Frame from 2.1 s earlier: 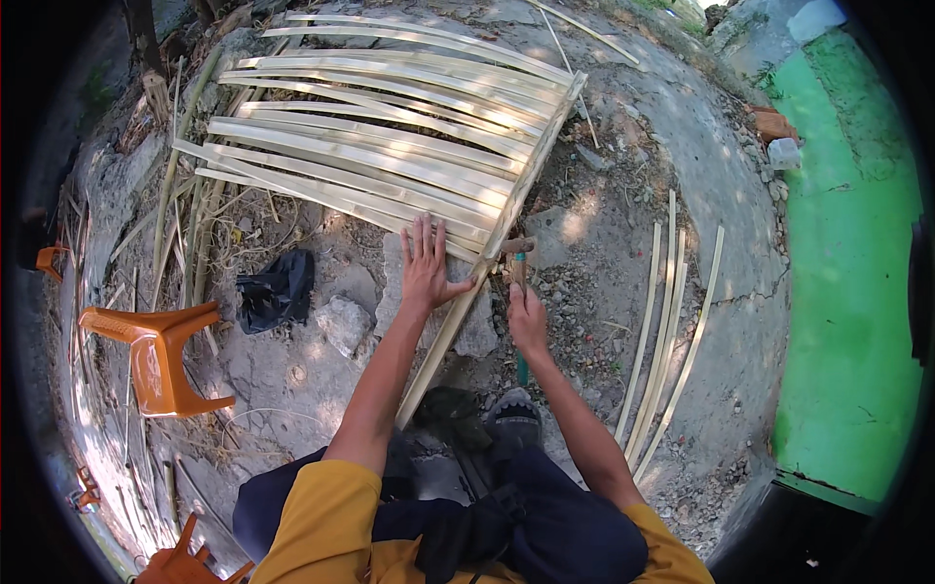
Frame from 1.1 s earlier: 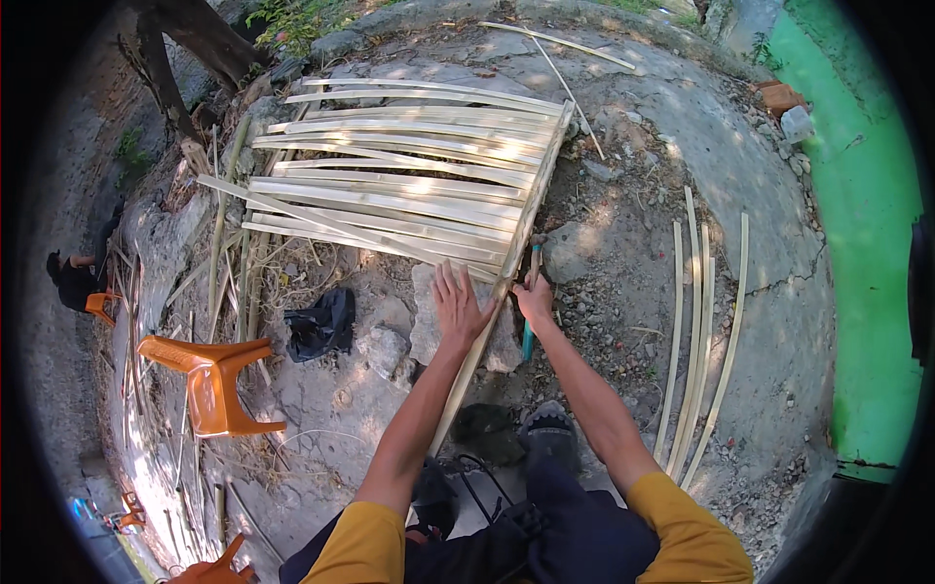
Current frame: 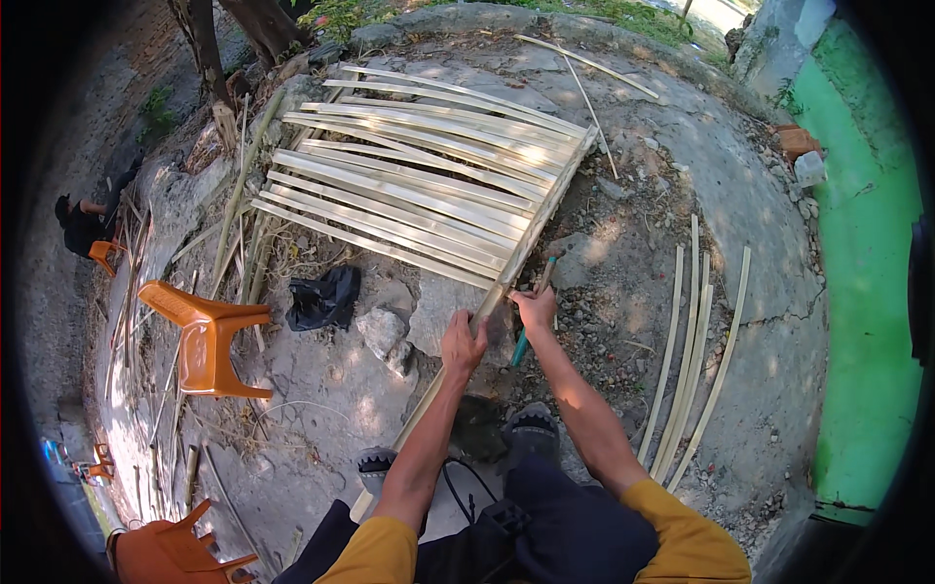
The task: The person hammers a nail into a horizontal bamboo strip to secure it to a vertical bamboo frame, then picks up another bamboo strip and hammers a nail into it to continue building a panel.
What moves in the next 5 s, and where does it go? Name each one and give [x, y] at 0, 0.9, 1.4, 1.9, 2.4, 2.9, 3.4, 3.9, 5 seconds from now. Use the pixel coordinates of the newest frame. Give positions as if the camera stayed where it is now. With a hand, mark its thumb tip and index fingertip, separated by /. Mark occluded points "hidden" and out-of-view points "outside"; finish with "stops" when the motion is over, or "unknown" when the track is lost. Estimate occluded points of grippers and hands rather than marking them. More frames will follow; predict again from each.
hammer with teal handle: [545, 279] [542, 274] [516, 292] [515, 287] [516, 291] [517, 287] [512, 297] [521, 284] [516, 303]
left hand: [484, 314]/[472, 313] [484, 317]/[470, 318] [488, 316]/[474, 316] [487, 317]/[474, 316] [487, 318]/[475, 312] [487, 317]/[475, 291] stops
right hand: [513, 286]/[531, 284] [513, 290]/[530, 284] [525, 304]/[524, 303] [517, 304]/[524, 307] [519, 304]/[527, 308] [517, 306]/[523, 308] [516, 308]/[524, 311] [523, 299]/[530, 305] [518, 311]/[527, 318]

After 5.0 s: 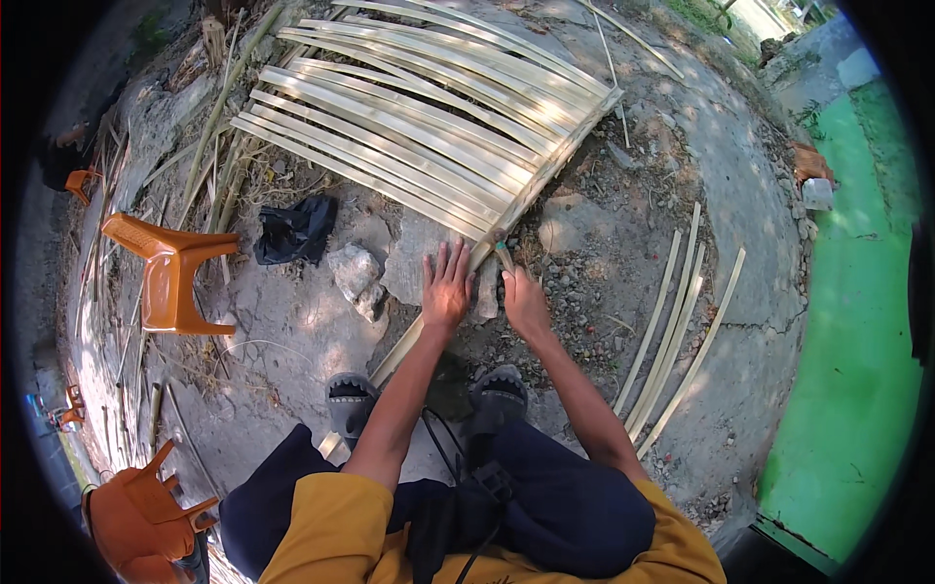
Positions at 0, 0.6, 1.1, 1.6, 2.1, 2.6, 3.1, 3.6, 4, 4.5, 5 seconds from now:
hammer with teal handle: [505, 257] [534, 236] [540, 230] [543, 223] [541, 230] [512, 254] [500, 253] [502, 253] [545, 260] [504, 254] [504, 252]
right hand: [506, 266]/[514, 274] [500, 243]/[519, 243] [505, 239]/[525, 232] [506, 238]/[530, 225] [524, 238]/[527, 242] [518, 268]/[518, 266] [510, 268]/[514, 269] [510, 267]/[518, 273] [545, 271]/[541, 272] [510, 268]/[519, 270] [508, 263]/[517, 267]

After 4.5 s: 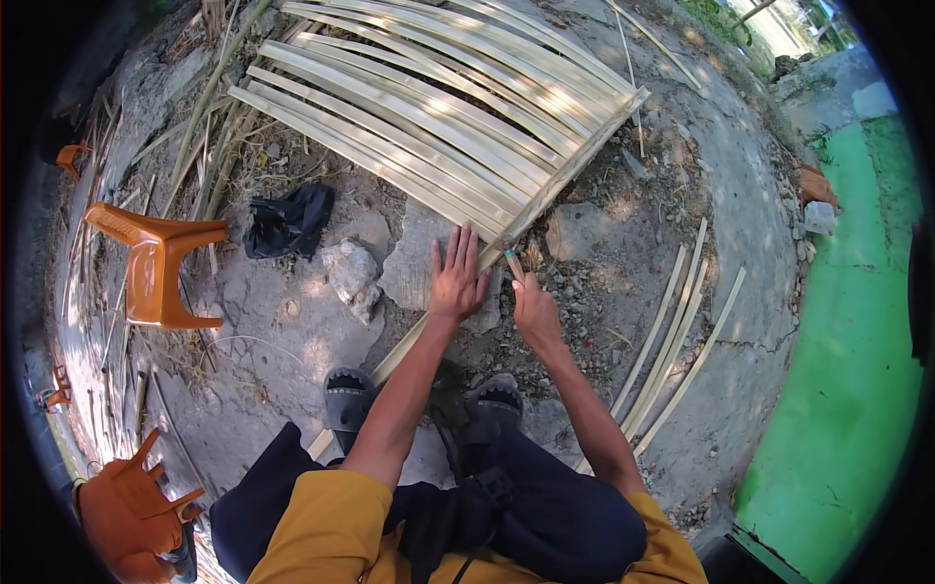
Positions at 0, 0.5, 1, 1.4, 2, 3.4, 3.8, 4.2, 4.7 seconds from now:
hammer with teal handle: [514, 266] [514, 265] [533, 248] [521, 237] [574, 310] [572, 436] stops
thin bamboo strip: [653, 334] [653, 334] [653, 334] [653, 334] [653, 334] [653, 334] [640, 371] [642, 341] [563, 389]
right hand: [517, 279]/[526, 281] [516, 274]/[524, 277] [531, 256]/[536, 254] [527, 255]/[534, 255] [566, 307]/[562, 310] [584, 422]/[596, 419] [600, 425]/[611, 421] [621, 442]/[615, 439] [614, 475]/[611, 477]

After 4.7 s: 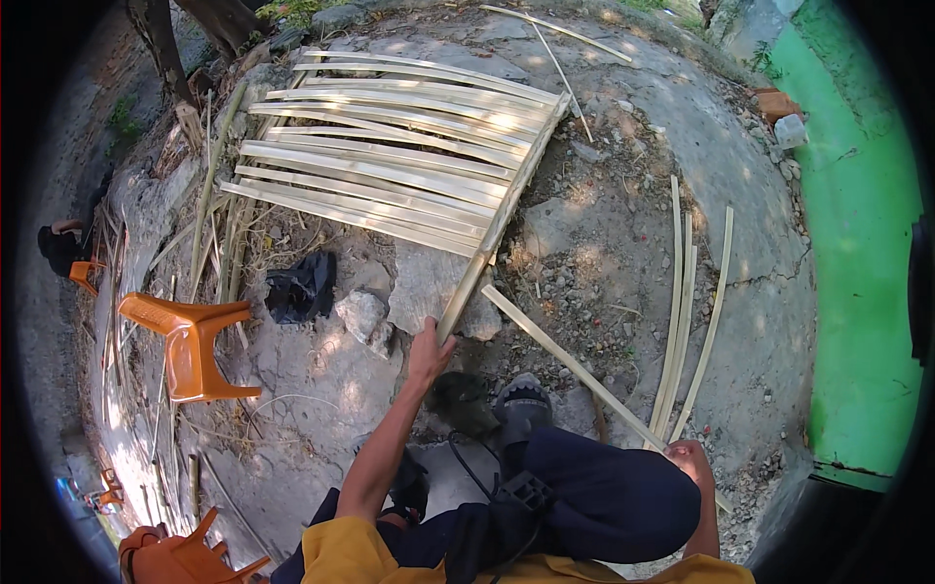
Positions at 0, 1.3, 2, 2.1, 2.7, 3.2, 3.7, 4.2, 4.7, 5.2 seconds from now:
thin bamboo strip: [584, 374] [433, 266] [387, 237] [391, 248] [375, 229] [365, 244] stops
right hand: [666, 445]/[664, 450] [596, 286]/[595, 289] [553, 286]/[544, 288] [541, 275]/[531, 277] [505, 272]/[495, 276] [490, 267]/[495, 262] stops

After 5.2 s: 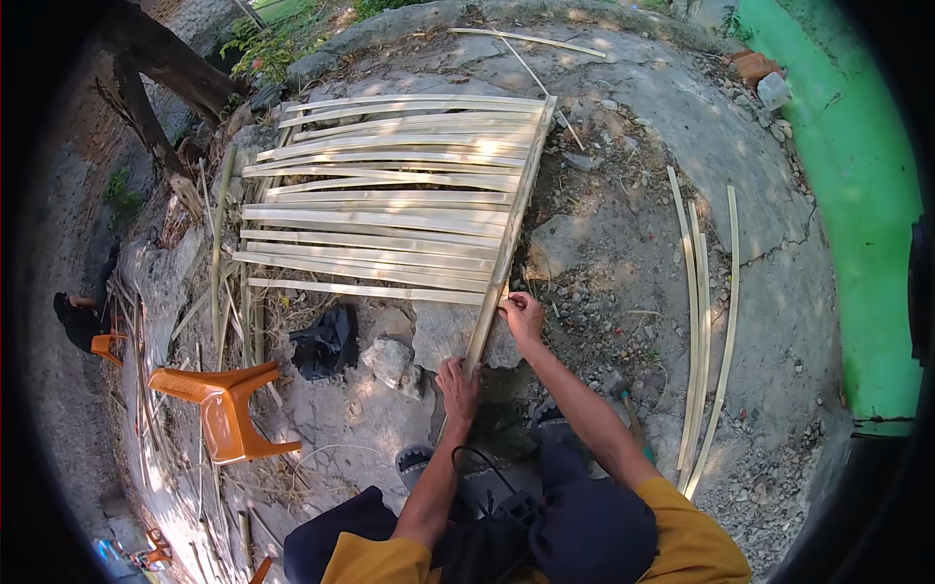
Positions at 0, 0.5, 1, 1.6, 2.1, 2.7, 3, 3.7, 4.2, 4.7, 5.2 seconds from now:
left hand: [478, 363]/[462, 355] [476, 359]/[461, 353] [387, 282]/[392, 287] [393, 278]/[394, 280] [393, 276]/[395, 279] [398, 275]/[401, 278] [399, 274]/[404, 278] [491, 332]/[468, 321] [430, 299]/[420, 302] [389, 282]/[388, 286] [386, 283]/[383, 287]

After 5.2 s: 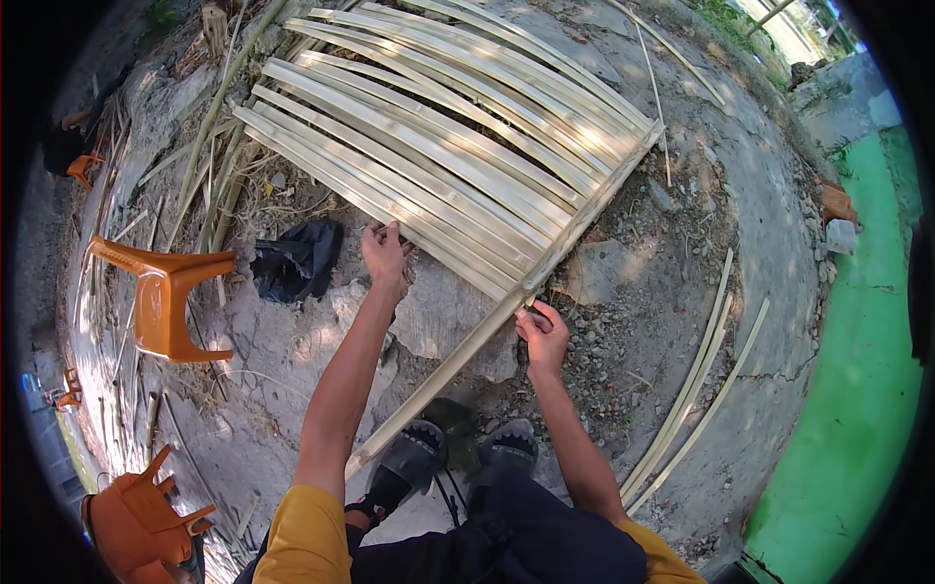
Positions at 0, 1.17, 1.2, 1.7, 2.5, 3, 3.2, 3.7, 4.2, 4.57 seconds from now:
hammer with teal handle: [586, 467] [586, 467] [586, 467] [586, 467] [586, 467] [583, 479] [582, 476] [572, 434] [579, 471] [586, 463]
left hand: [392, 218]/[386, 219] [403, 215]/[391, 214] [404, 215]/[391, 214] [369, 211]/[360, 214] [294, 255]/[294, 251] [282, 248]/[279, 238] [262, 250]/[255, 247] [298, 233]/[302, 222] [463, 296]/[477, 280] [487, 302]/[492, 288]
right hand: [522, 309]/[531, 301] [525, 303]/[533, 295] [525, 303]/[533, 295] [519, 300]/[523, 292] [577, 480]/[582, 474] [565, 493]/[580, 484] [562, 489]/[579, 480] [566, 463]/[572, 460] [569, 467]/[585, 457] [582, 456]/[595, 453]

